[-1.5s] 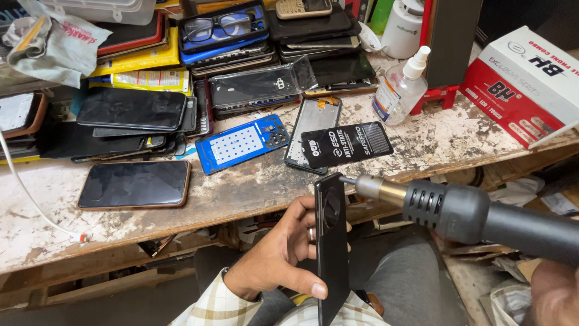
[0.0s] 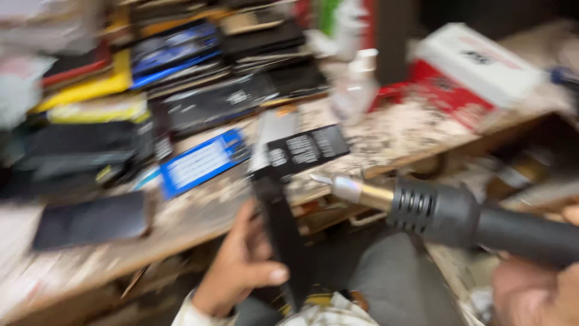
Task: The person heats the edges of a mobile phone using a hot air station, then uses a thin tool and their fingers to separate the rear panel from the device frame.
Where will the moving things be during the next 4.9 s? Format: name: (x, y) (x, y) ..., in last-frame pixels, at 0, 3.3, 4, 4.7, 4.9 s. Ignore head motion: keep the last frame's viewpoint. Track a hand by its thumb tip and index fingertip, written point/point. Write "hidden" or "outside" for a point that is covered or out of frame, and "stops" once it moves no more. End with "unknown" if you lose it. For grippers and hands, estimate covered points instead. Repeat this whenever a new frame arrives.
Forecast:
black smartphone with round camera: (282, 237) hidden (350, 224) (280, 281) (280, 285)

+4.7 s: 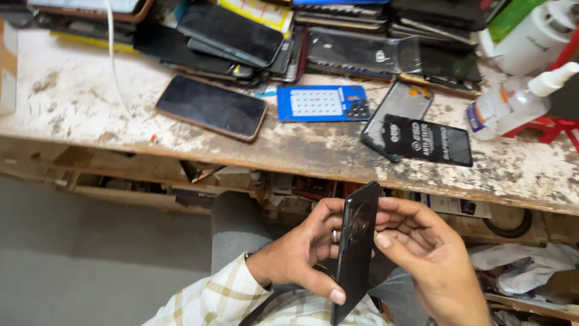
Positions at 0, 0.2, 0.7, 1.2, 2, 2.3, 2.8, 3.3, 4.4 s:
black smartphone with round camera: (356, 252) (354, 255) (354, 269) (344, 267) (320, 251) (324, 254) (336, 260) (337, 260) (332, 261)
black anti-static printed plastic sheet: (427, 141) (427, 141) (427, 141) (427, 141) (434, 136) (502, 135) (454, 181) (452, 196) (423, 207)
left hand: (339, 297)/(357, 210) (333, 304)/(353, 216) (329, 315)/(358, 238) (323, 317)/(355, 224) (292, 251)/(352, 235) (293, 257)/(354, 245) (310, 266)/(364, 261) (311, 267)/(366, 262) (307, 272)/(360, 261)
right hand: (385, 239)/(385, 205) (380, 234)/(378, 212) (377, 249)/(382, 242) (425, 168)/(430, 122) (427, 167)/(454, 99) (499, 140)/(497, 129) (455, 185)/(457, 170) (448, 200)/(465, 185) (397, 225)/(397, 211)

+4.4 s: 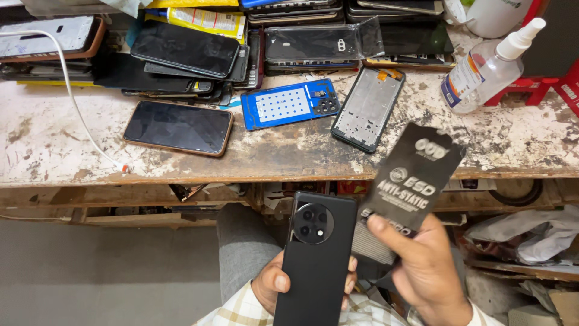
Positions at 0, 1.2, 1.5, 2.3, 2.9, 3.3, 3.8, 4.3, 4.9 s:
black smartphone with round camera: (316, 263) (341, 281) (347, 286) (348, 294) (350, 297) (349, 297) (350, 297) (352, 302) (351, 303)
black anti-static printed plastic sheet: (407, 192) (445, 173) (485, 192) (497, 217) (489, 230) (482, 207) (477, 220) (461, 206) (467, 224)
left hand: (287, 279)/(348, 258) (330, 288)/(364, 237) (342, 240)/(381, 252) (352, 251)/(388, 271) (353, 252)/(386, 278) (349, 251)/(381, 290) (351, 252)/(378, 290) (357, 252)/(381, 291) (365, 255)/(387, 288)
right hand: (381, 215)/(380, 200) (406, 236)/(403, 220) (418, 245)/(418, 223) (421, 255)/(422, 236) (411, 249)/(418, 241) (410, 245)/(410, 227) (404, 243)/(407, 221) (401, 243)/(402, 227) (404, 252)/(399, 243)

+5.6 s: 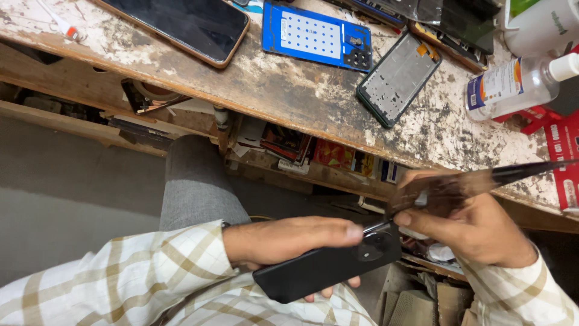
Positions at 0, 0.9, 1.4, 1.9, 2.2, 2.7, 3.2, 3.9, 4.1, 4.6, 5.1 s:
black smartphone with round camera: (327, 264) (295, 283) (310, 279) (284, 283) (278, 281) (275, 276) (302, 286) (317, 229) (324, 226) (332, 241) (333, 242)
black anti-static printed plastic sheet: (475, 183) (377, 290) (365, 220) (348, 274) (333, 277) (313, 273) (302, 259) (446, 103) (444, 103) (439, 105) (439, 105)
left hand: (354, 230)/(364, 258) (339, 258)/(358, 263) (329, 282)/(357, 270) (331, 279)/(358, 271) (327, 278)/(351, 275) (327, 279)/(347, 275) (327, 287)/(341, 278) (320, 202)/(350, 187) (319, 197)/(350, 187) (317, 215)/(354, 203) (321, 226)/(352, 203)
right hand: (399, 225)/(401, 209) (376, 263)/(374, 249) (386, 253)/(376, 243) (384, 252)/(369, 250) (379, 252)/(362, 247) (360, 250)/(352, 246) (348, 252)/(351, 245) (428, 143)/(472, 119) (437, 142)/(488, 124) (385, 222)/(390, 207) (371, 230)/(383, 208)

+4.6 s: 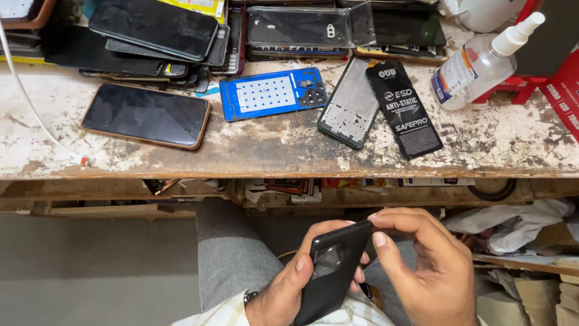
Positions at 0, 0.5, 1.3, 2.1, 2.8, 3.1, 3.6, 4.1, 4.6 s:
black smartphone with round camera: (331, 272) (332, 272) (338, 274) (333, 278) (329, 275) (328, 276) (328, 280) (326, 286) (334, 278)
left hand: (300, 253)/(348, 227) (306, 262)/(345, 228) (310, 270)/(351, 240) (305, 234)/(324, 211) (319, 221)/(330, 215) (318, 222)/(329, 214) (323, 226)/(332, 227) (321, 222)/(334, 229) (314, 230)/(337, 217)
right hand: (382, 238)/(381, 223) (369, 251)/(374, 226) (370, 266)/(387, 247) (384, 230)/(374, 229) (368, 242)/(359, 217) (364, 243)/(358, 221) (367, 241)/(356, 227) (351, 239)/(354, 228) (363, 216)/(377, 219)

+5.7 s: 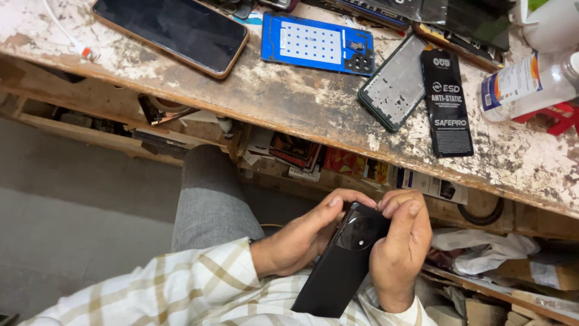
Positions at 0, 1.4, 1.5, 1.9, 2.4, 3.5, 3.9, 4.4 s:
black smartphone with round camera: (342, 261) (362, 253) (351, 222) (351, 111) (353, 125) (362, 143) (366, 144) (366, 146)
black anti-static printed plastic sheet: (446, 103) (446, 103) (446, 103) (447, 92) (555, 64) outside (541, 33) (491, 43)
left hand: (342, 202)/(369, 202) (382, 227)/(392, 186) (383, 196)/(391, 154) (343, 31)/(394, 39) (351, 51)/(399, 60) (375, 64)/(422, 88) (382, 67)/(426, 93) (394, 72)/(426, 100)
right hand: (415, 201)/(389, 214) (450, 181)/(408, 187) (456, 150)/(440, 152) (437, 123)/(468, 99) (538, 92)/(533, 73) (486, 92)/(517, 68) (468, 107)/(484, 74) (438, 120)/(434, 109)

